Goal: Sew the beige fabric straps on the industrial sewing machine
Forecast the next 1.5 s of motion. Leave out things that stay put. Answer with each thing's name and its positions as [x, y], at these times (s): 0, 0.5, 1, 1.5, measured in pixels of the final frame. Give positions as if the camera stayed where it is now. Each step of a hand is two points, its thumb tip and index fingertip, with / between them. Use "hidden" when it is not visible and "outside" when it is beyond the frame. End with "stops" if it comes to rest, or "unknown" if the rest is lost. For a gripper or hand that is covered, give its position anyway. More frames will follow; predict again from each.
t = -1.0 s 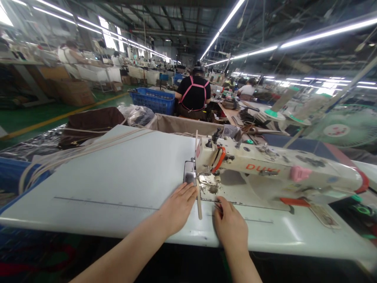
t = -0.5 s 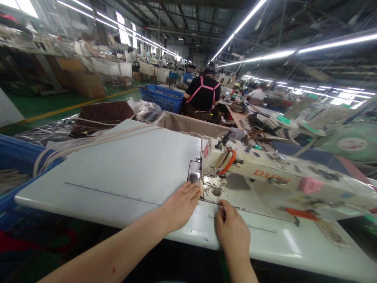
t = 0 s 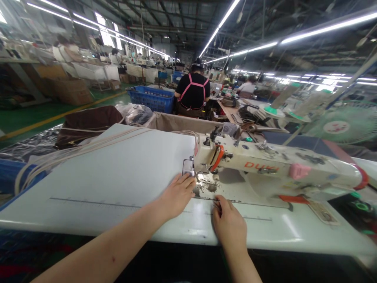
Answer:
beige fabric strap: [194, 151] [195, 141] [193, 136] [175, 149]
left hand: [193, 192]/[197, 182] [193, 190]/[196, 181] [194, 170]/[199, 170] [189, 175]/[191, 176]

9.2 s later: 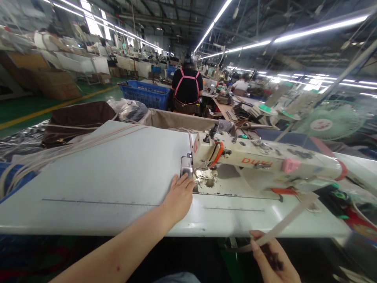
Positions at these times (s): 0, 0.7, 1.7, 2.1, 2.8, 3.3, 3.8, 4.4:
beige fabric strap: [190, 143] [189, 134] [187, 134] [187, 135] [185, 136] [170, 140] [150, 151] [144, 160]
beige fabric strap: [272, 233] [213, 220] [198, 199] [197, 198] [197, 198] [197, 185] [193, 173] [193, 173]
small dark thread snips: [272, 259] [224, 239] [204, 212] [203, 210] [202, 208] [195, 200] [177, 184] [181, 190]
left hand: [188, 191]/[195, 185] [188, 168]/[190, 163] [191, 159]/[192, 155] [190, 161]/[194, 159] [190, 159]/[190, 159] [178, 154]/[174, 158] [159, 173]/[157, 174] [141, 185]/[143, 189]
right hand: [251, 242]/[252, 234] [218, 233]/[215, 213] [201, 208]/[196, 197] [201, 209]/[197, 197] [201, 207]/[199, 194] [191, 197]/[188, 199] [176, 177]/[172, 188] [178, 192]/[181, 191]

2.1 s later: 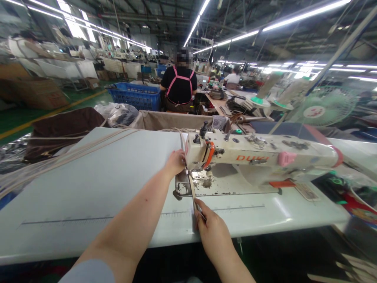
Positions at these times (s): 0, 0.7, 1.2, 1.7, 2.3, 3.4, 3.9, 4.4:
beige fabric strap: [180, 135] [178, 136] [161, 143] [139, 158] [132, 168] outside [7, 190] hidden
beige fabric strap: [194, 200] [194, 201] [192, 188] [187, 176] [187, 175] hidden hidden [189, 173]
small dark thread snips: [201, 213] [200, 210] [191, 204] [171, 189] [177, 195] hidden hidden hidden
left hand: [186, 162]/[190, 160] [184, 160]/[185, 159] [170, 157]/[168, 162] [150, 180]/[149, 181] [131, 196]/[135, 199] outside outside [32, 200]/[47, 192]
right hand: [199, 212]/[194, 199] [199, 210]/[197, 196] [186, 202]/[184, 203] [170, 182]/[167, 193] [174, 197]/[176, 196] unknown

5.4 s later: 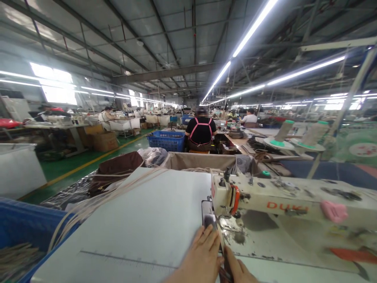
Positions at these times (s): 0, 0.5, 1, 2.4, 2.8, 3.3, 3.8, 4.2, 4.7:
beige fabric strap: [220, 232] [221, 236] [221, 238] [211, 191] [209, 181] [207, 177] [203, 186] [201, 190] [199, 197]
left hand: [223, 258]/[223, 234] [223, 261]/[222, 233] [226, 263]/[222, 235] [216, 245]/[218, 228] [214, 238]/[217, 227] [213, 214]/[217, 211] [209, 222]/[210, 222] [209, 223]/[211, 225] [210, 233]/[213, 233]

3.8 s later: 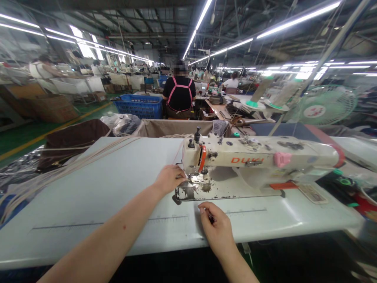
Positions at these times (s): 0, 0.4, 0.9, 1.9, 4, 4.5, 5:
beige fabric strap: [178, 149] [176, 154] [174, 160] [154, 193] [153, 221] [178, 257] [195, 245]
left hand: [183, 178]/[184, 179] [183, 180]/[184, 181] [183, 187]/[186, 187] [192, 218]/[192, 195] [206, 226]/[199, 201] [204, 224]/[198, 202] [187, 208]/[194, 206]

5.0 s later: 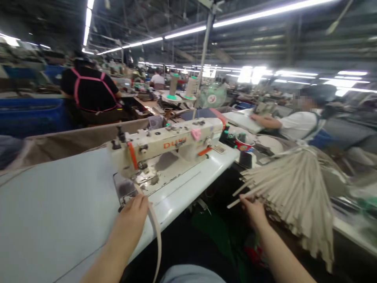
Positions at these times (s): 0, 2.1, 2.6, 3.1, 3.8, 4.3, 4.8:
beige fabric strap: [158, 232] [139, 188] [128, 172] [121, 162] [118, 150] hidden hidden
beige fabric strap: [243, 200] hidden hidden [194, 194] [176, 202] [154, 212] [149, 203]
small dark thread snips: hidden hidden hidden [202, 199] [185, 208] [162, 214] [157, 207]
left hand: [140, 207]/[148, 202] [142, 204]/[148, 195] [141, 208]/[150, 196] [140, 197]/[144, 190] [130, 194]/[139, 189] unknown

